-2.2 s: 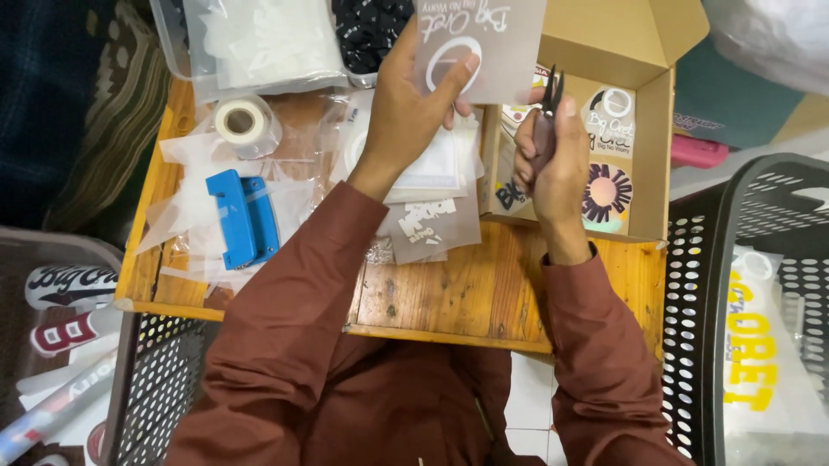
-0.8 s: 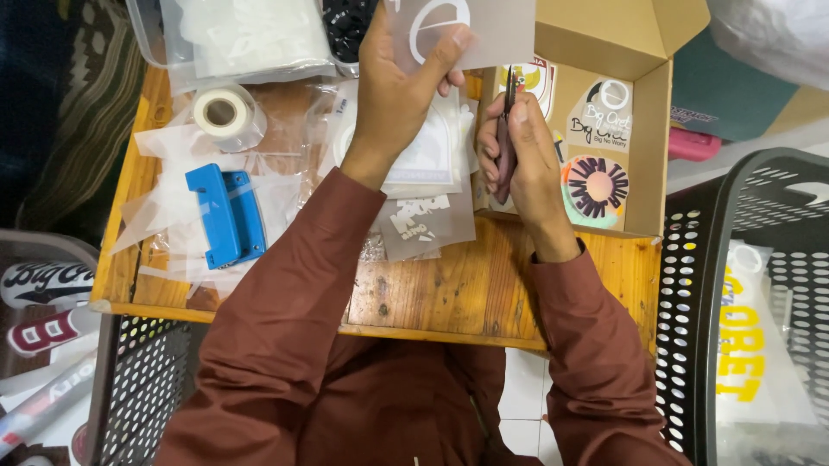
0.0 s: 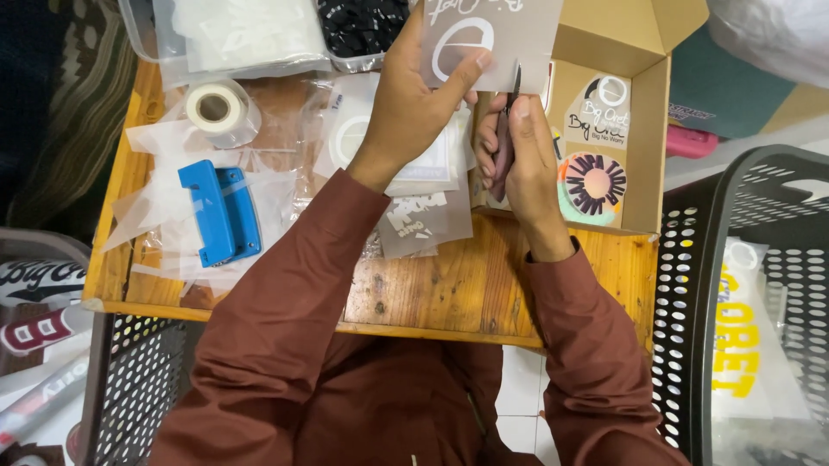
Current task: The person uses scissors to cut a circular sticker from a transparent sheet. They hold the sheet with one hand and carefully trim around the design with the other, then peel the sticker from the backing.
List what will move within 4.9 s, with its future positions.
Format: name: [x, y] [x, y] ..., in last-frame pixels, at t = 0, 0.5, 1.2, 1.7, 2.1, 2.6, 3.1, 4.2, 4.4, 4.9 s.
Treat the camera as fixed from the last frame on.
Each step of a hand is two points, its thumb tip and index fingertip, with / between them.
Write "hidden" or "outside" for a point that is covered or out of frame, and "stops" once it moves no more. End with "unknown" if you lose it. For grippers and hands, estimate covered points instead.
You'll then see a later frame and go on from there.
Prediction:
translucent sticker sheet with white Big Oret logo: [492, 41] [495, 44] [498, 47] [498, 49] [499, 49] [501, 52] [504, 56] [475, 45] [456, 39] [499, 53]
pink-handled thread snips: [508, 124] [510, 123] [510, 123] [510, 124] [510, 125] [511, 125] [515, 125] [506, 122] [493, 133] [526, 113]
left hand: [488, 52]/outside [491, 56]/outside [493, 59]/outside [492, 61]/outside [492, 61]/outside [495, 62]/outside [498, 67]/outside [478, 48]/outside [463, 35]/[438, 1] [493, 65]/outside
right hand: [519, 102]/[490, 114] [523, 100]/[495, 113] [520, 100]/[497, 132] [522, 103]/[494, 118] [522, 103]/[498, 120] [524, 100]/[501, 119] [531, 100]/[504, 119] [516, 98]/[492, 109] [490, 122]/[481, 143] [537, 87]/[518, 107]

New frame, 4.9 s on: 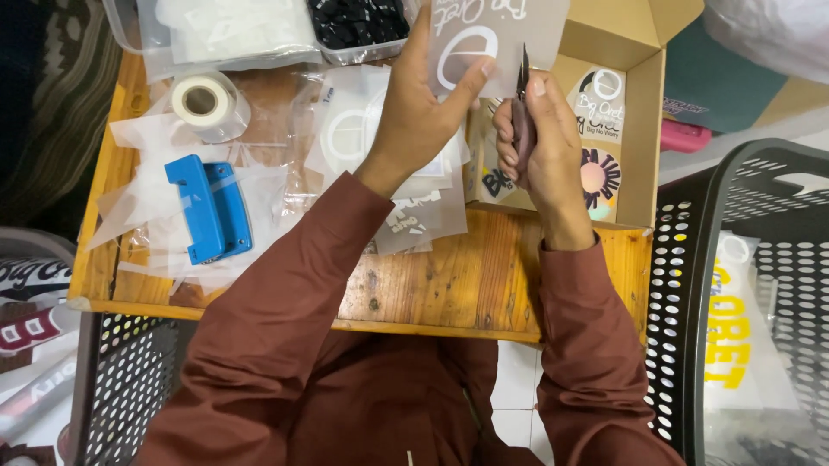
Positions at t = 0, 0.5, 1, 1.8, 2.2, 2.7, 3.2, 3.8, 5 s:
translucent sticker sheet with white Big Oret logo: [495, 44] [505, 53] [508, 56] [509, 56] [511, 58] [512, 59] [517, 64] [526, 72] [530, 86]
pink-handled thread snips: [522, 106] [531, 105] [534, 102] [535, 102] [537, 102] [537, 103] [539, 105] [547, 103] [558, 97]
left hand: [489, 57]/outside [504, 75]/outside [508, 78]/outside [509, 79]/outside [511, 84]/[498, 35] [509, 83]/[497, 33] [515, 89]/[501, 39] [518, 99]/[508, 45] [524, 113]/[515, 57]
right hand: [533, 79]/[513, 100] [547, 82]/[526, 104] [552, 79]/[528, 109] [549, 82]/[526, 113] [554, 84]/[521, 119] [554, 86]/[520, 119] [557, 86]/[537, 115] [565, 85]/[520, 104] [577, 81]/[527, 90]

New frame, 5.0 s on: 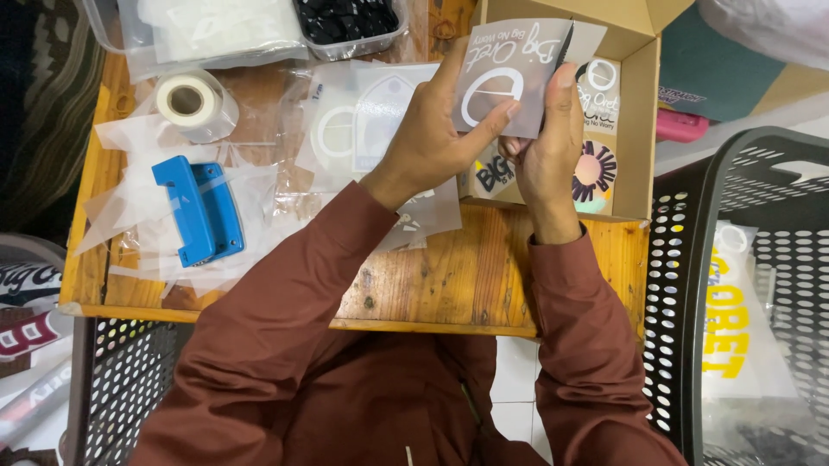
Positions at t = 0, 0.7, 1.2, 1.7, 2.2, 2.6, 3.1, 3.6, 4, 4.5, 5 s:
translucent sticker sheet with white Big Oret logo: [521, 78] [520, 83] [519, 85] [520, 85] [520, 88] [518, 88] [481, 51] [422, 17] [420, 13] [434, 13] [450, 32]
pink-handled thread snips: [549, 88] [553, 80] [557, 79] [558, 79] [562, 78] [562, 79] [613, 74] [528, 94] [510, 90] [479, 84] [239, 126]
translucent offcut strip: hidden hidden hidden hidden hidden hidden hidden [495, 95] [491, 113] [406, 131] [223, 172]
left hand: [515, 105]/[505, 48] [520, 112]/[507, 46] [522, 113]/[513, 55] [522, 113]/[513, 50] [523, 117]/[516, 63] [523, 117]/[516, 61] [475, 69]/[449, 2] [413, 9]/outside [407, 9]/outside [429, 23]/outside [443, 42]/outside
right hand: [569, 72]/[518, 82] [575, 69]/[522, 58] [581, 69]/[532, 47] [580, 69]/[538, 43] [585, 69]/[539, 43] [583, 70]/[542, 43] [642, 50]/[606, 60] [497, 111]/[502, 97] [499, 103]/[493, 101] [427, 82]/[433, 85] [220, 150]/[228, 136]

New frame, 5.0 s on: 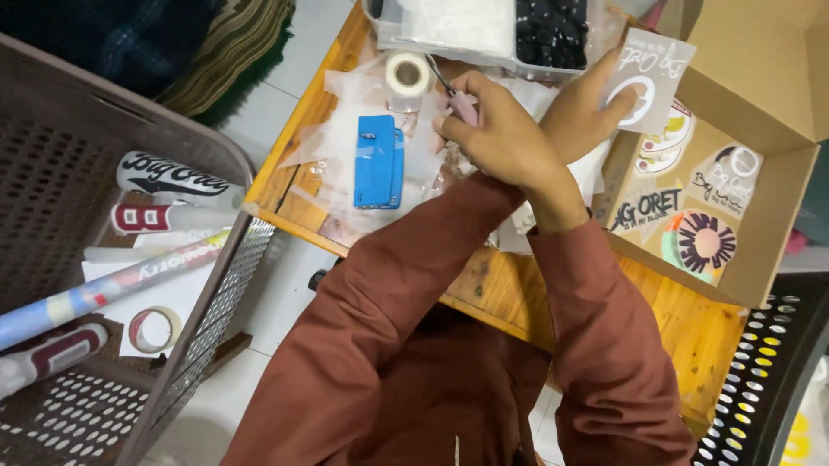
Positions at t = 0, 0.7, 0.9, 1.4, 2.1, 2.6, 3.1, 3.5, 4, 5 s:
translucent sticker sheet with white Big Oret logo: [645, 80] [651, 84] [657, 92] [665, 79] [686, 102] [679, 105] [670, 146] [686, 109] [692, 133] [674, 139]
pink-handled thread snips: [460, 104] [432, 112] [461, 98] outside [737, 156] [731, 156] [746, 162] [757, 161] [782, 159] [762, 158]
left hand: [637, 87]/[646, 52] [646, 90]/[655, 56] [647, 101]/[654, 61] [648, 68]/[666, 49] [664, 99]/[681, 69] [660, 108]/[674, 69] [668, 126]/[686, 93] [661, 102]/[655, 84] [662, 154]/[658, 131] [676, 141]/[683, 116]
right hand: [438, 118]/[444, 108] [423, 121]/[430, 121] [448, 101]/[442, 96] [807, 73]/[792, 90] [702, 131]/[700, 145] [692, 136]/[692, 144] [710, 146]/[714, 142] [711, 147]/[725, 132] [749, 132]/[749, 132] [731, 133]/[730, 131]

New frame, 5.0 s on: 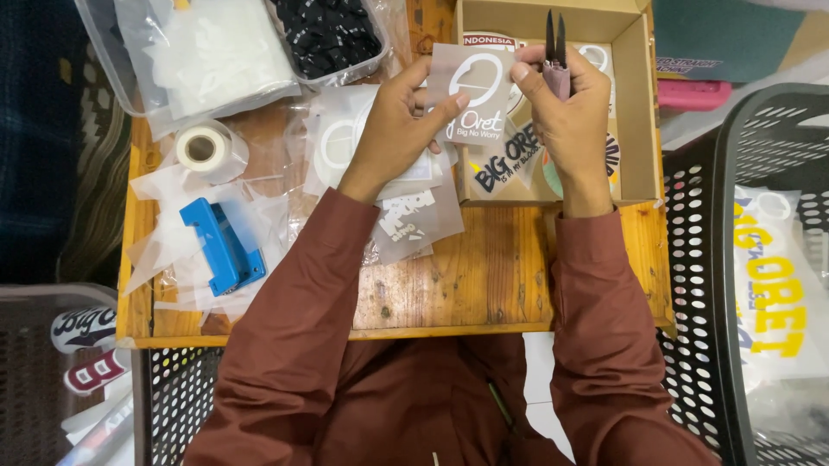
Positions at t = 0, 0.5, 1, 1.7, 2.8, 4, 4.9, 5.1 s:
translucent sticker sheet with white Big Oret logo: [471, 95] [474, 91] [473, 93] [474, 93] [477, 88] [471, 70] [421, 45] [423, 46]
pink-handled thread snips: [557, 75] [558, 75] [559, 74] [559, 74] [562, 73] [547, 77] [482, 109] [481, 110]
left hand: [469, 99]/[467, 69] [446, 83]/[467, 76] [443, 81]/[462, 92] [442, 80]/[463, 91] [461, 95]/[455, 62] [475, 102]/[469, 76] [434, 59]/[438, 75] [436, 60]/[438, 78]
right hand: [515, 66]/[518, 62] [519, 65]/[521, 60] [520, 64]/[521, 59] [520, 64]/[521, 62] [523, 59]/[523, 59] [510, 66]/[518, 68] [488, 84]/[466, 90] [494, 85]/[463, 102]

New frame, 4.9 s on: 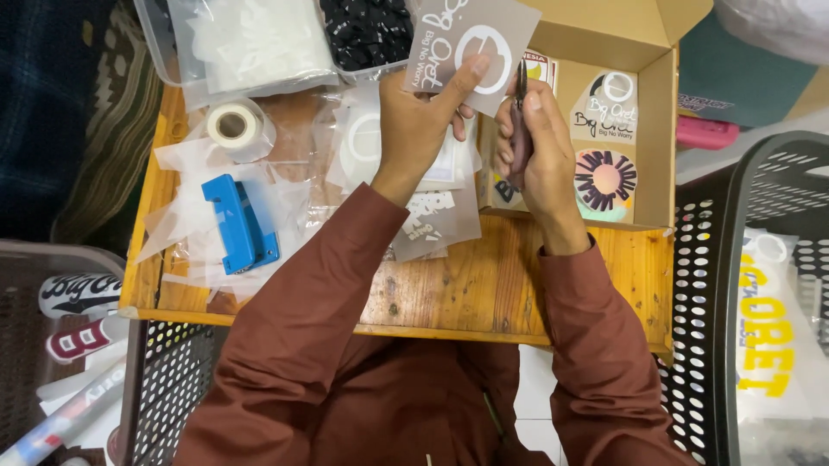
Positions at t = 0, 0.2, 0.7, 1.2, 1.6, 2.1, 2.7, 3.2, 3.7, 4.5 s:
translucent sticker sheet with white Big Oret logo: [471, 49] [474, 50] [489, 63] [483, 64] [485, 65] [485, 66] [483, 67] [489, 69] [491, 72] [495, 75]
left hand: [484, 64]/[482, 80] [486, 65]/[482, 84] [500, 80]/[492, 97] [501, 82]/[498, 94] [501, 84]/[498, 88] [500, 85]/[497, 85] [502, 84]/[498, 86] [506, 86]/[504, 96] [507, 87]/[505, 94] [512, 91]/[503, 94]
right hand: [530, 95]/[506, 99] [537, 97]/[503, 110] [537, 97]/[501, 103] [533, 96]/[503, 110] [533, 96]/[506, 113] [533, 97]/[507, 113] [533, 97]/[510, 117] [538, 98]/[514, 112] [540, 96]/[518, 114] [545, 96]/[526, 115]

